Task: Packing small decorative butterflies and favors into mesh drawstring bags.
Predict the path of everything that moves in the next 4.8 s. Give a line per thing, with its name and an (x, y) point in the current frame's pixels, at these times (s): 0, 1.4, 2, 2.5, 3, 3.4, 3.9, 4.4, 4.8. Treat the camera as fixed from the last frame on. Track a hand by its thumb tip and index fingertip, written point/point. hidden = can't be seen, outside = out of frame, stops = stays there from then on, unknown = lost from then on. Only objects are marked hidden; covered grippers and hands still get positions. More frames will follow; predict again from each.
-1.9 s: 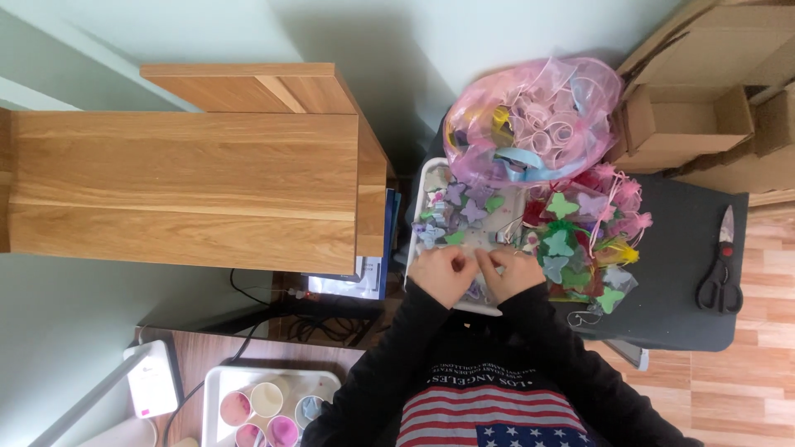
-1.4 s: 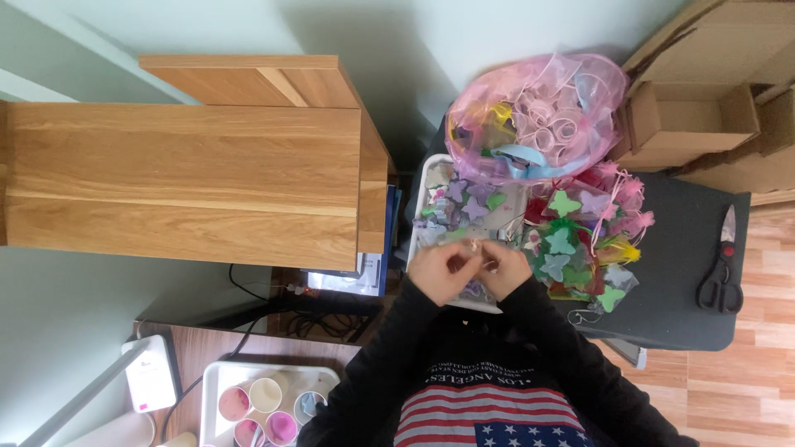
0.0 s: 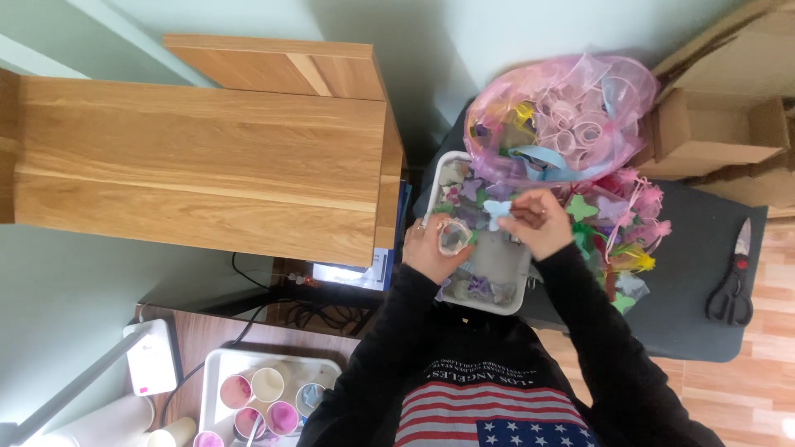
white mesh drawstring bag: (453, 237) (474, 246) (465, 237) (467, 242) (473, 239) (479, 236) (467, 229) (470, 217) (480, 239)
light blue butterfly: (497, 212) (473, 249) hidden hidden hidden (488, 252) (473, 247) (475, 244) hidden
lavender butterfly: hidden hidden hidden (504, 168) (508, 195) (519, 227) (510, 267) (503, 264) (536, 229)
left hand: (471, 247)/(449, 218) (494, 266)/(477, 224) (465, 229)/(456, 230) (476, 242)/(459, 222) (482, 238)/(473, 215) (477, 223)/(471, 202) (468, 211)/(452, 190) (474, 222)/(482, 217) (484, 247)/(482, 210)
right hand: (505, 224)/(522, 202) (479, 248)/(473, 248) (491, 204)/(497, 180) (509, 180)/(515, 160) (521, 204)/(525, 185) (536, 210)/(520, 210) (492, 247)/(478, 244) (498, 233)/(484, 229) (541, 208)/(528, 205)

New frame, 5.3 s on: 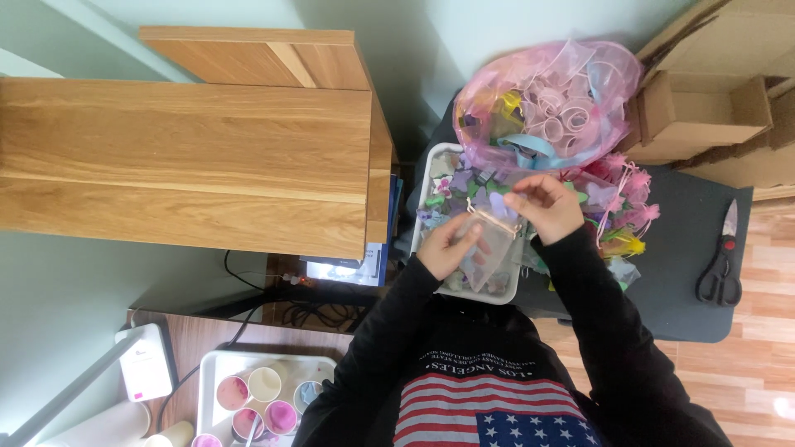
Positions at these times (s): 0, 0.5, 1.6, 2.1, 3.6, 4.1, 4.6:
white mesh drawstring bag: (487, 247) (486, 248) (487, 246) (481, 247) (475, 224) (496, 213) (501, 226)
lavender butterfly: (502, 205) (495, 232) (493, 228) (491, 242) hidden hidden hidden
left hand: (479, 229)/(488, 218) (479, 232)/(484, 223) (467, 218)/(467, 214) (477, 229)/(476, 226) (443, 203)/(443, 204) (441, 194)/(443, 199) (500, 213)/(496, 214)
right hand: (511, 199)/(517, 188) (498, 228)/(508, 218) (508, 241)/(503, 222) (499, 250)/(487, 236) (512, 224)/(510, 217) (566, 225)/(565, 210) (484, 253)/(482, 202)

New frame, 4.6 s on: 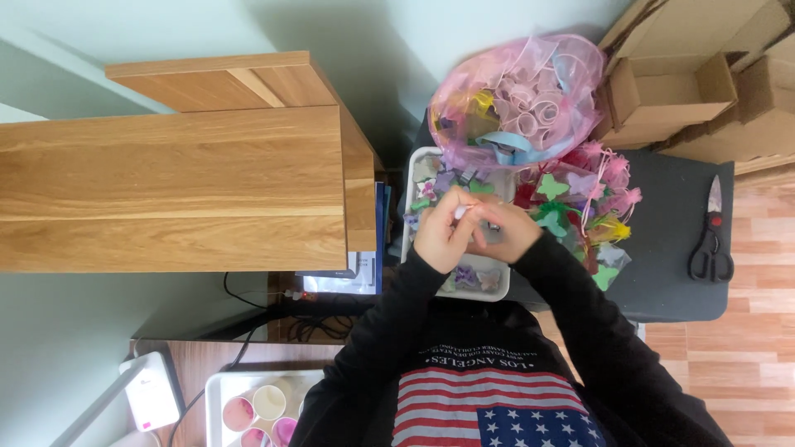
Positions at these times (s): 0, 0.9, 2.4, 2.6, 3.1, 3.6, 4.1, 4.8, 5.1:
white mesh drawstring bag: (478, 223) (506, 229) (575, 253) (566, 250) (584, 255) (618, 257) stops
yellow mesh drawstring bag: (478, 112) (478, 112) (478, 112) (478, 112) (478, 112) (478, 112) (476, 109) (509, 87) (494, 142)
left hand: (479, 210)/(476, 212) (516, 248)/(503, 210) (590, 267)/(584, 250) (600, 277)/(590, 252) (607, 250)/(597, 229) (500, 155)/(499, 138) (476, 136)/(453, 99) (486, 133)/(451, 98) (482, 175)/(465, 144)
right hand: (469, 251)/(461, 201) (526, 222)/(530, 208) (583, 270)/(593, 266) (579, 269)/(588, 265) (603, 242)/(616, 234) (510, 162)/(509, 148) (482, 122)/(482, 106) (536, 112)/(530, 101) (544, 155)/(542, 145)

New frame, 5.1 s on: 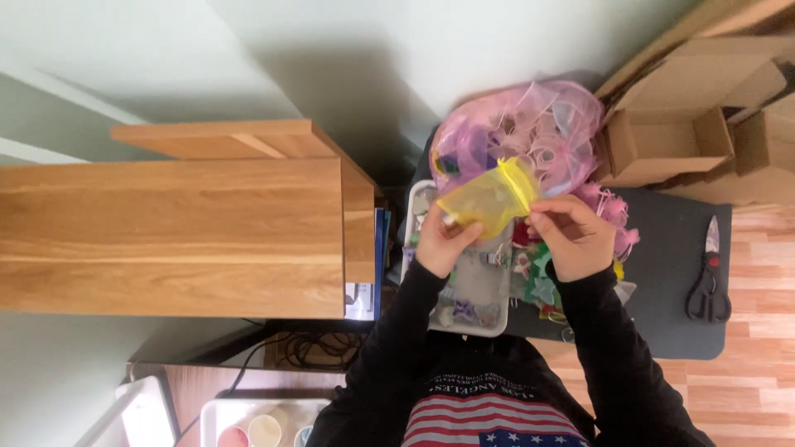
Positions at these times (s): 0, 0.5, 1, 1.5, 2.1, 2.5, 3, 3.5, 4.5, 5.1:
yellow mesh drawstring bag: (488, 200) (451, 268) (433, 284) (405, 280) (427, 279) (442, 274) (449, 281) (443, 280) (445, 270) (437, 266)
green butterfly: hidden hidden hidden (444, 274) (472, 259) (458, 271) (451, 282) (445, 282) (433, 281) (426, 277)
left hand: (476, 228)/(460, 195) (448, 284)/(386, 235) (454, 290)/(422, 247) (428, 285)/(385, 248) (446, 287)/(415, 243) (459, 289)/(437, 238) (469, 293)/(450, 243) (464, 282)/(441, 240) (456, 283)/(434, 251) (450, 280)/(426, 245)
right hand: (537, 217)/(536, 208) (492, 277)/(493, 262) (443, 303)/(442, 280) (450, 289)/(445, 262) (465, 277)/(478, 246) (465, 287)/(475, 254) (460, 285)/(455, 265) (448, 303)/(451, 292) (490, 230)/(491, 225) (470, 253)/(479, 231)

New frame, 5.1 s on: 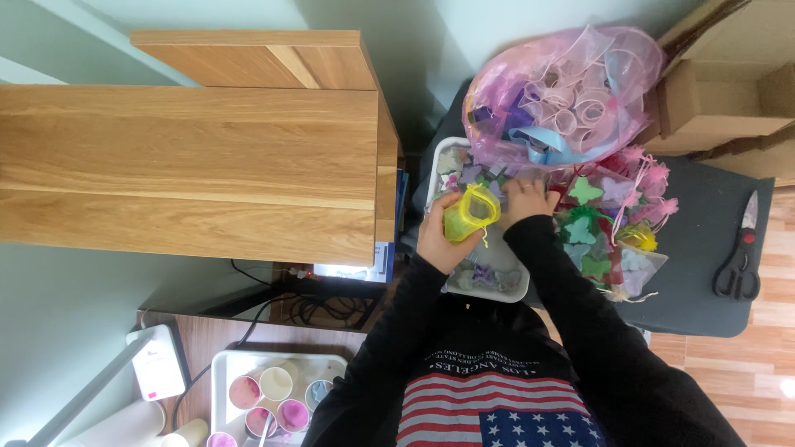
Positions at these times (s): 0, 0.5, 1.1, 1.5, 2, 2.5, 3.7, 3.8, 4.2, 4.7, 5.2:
yellow mesh drawstring bag: (471, 214) (478, 216) (478, 223) (477, 216) (471, 214) (481, 221) (506, 229) (510, 230) (513, 228) (510, 204) (490, 228)
lavender butterfly: hidden (506, 206) (482, 225) (471, 227) (470, 226) hidden hidden hidden hidden hidden hidden
left hand: (480, 233)/(457, 194) (485, 235)/(468, 195) (496, 243)/(479, 203) (493, 232)/(470, 201) (493, 227)/(459, 198) (473, 220)/(475, 197) (474, 226)/(477, 206) (479, 231)/(485, 211) (477, 228)/(475, 224) (452, 202)/(448, 196) (501, 206)/(499, 199)
right hand: (494, 213)/(505, 191) (511, 224)/(517, 189) (490, 234)/(482, 221) (483, 234)/(478, 204) (488, 224)/(486, 205) (500, 217)/(502, 209) (542, 222)/(536, 209) (544, 221)/(538, 208) (555, 224)/(548, 210) (594, 206)/(592, 193) (478, 253)/(490, 193)

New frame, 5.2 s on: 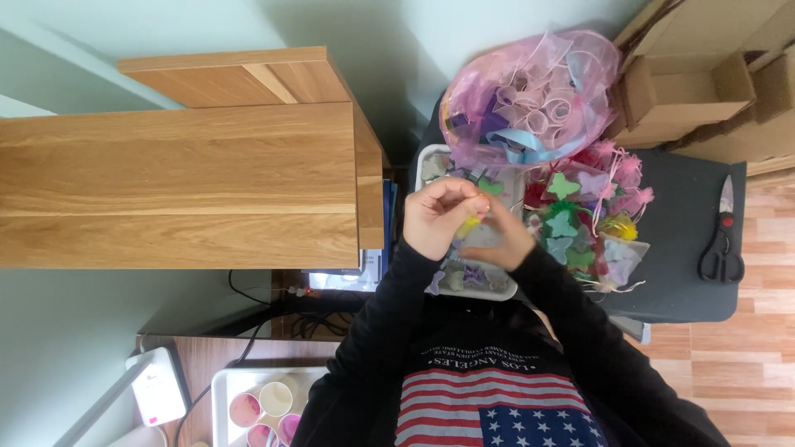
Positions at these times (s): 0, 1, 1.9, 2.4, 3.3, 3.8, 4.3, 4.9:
yellow mesh drawstring bag: (470, 223) (480, 221) (487, 222) (486, 220) (490, 225) (492, 237) (492, 252) (496, 252)
green butterfly: hidden (465, 232) (468, 228) (465, 229) (473, 232) (471, 238) (472, 246) (476, 246)
lavender butterfly: hidden (491, 228) (498, 227) (490, 219) (493, 221) (497, 228) (500, 245) (503, 249)
left hand: (478, 202)/(476, 195) (488, 243)/(484, 216) (487, 234)/(471, 198) (488, 236)/(477, 206) (485, 237)/(481, 211) (490, 243)/(486, 212) (495, 257)/(495, 221) (497, 260)/(499, 223)
right hand: (463, 250)/(470, 191) (484, 251)/(487, 210) (485, 249)/(494, 208) (490, 244)/(500, 199) (490, 244)/(503, 197) (504, 234)/(511, 197) (519, 227)/(516, 221) (534, 220)/(534, 217)

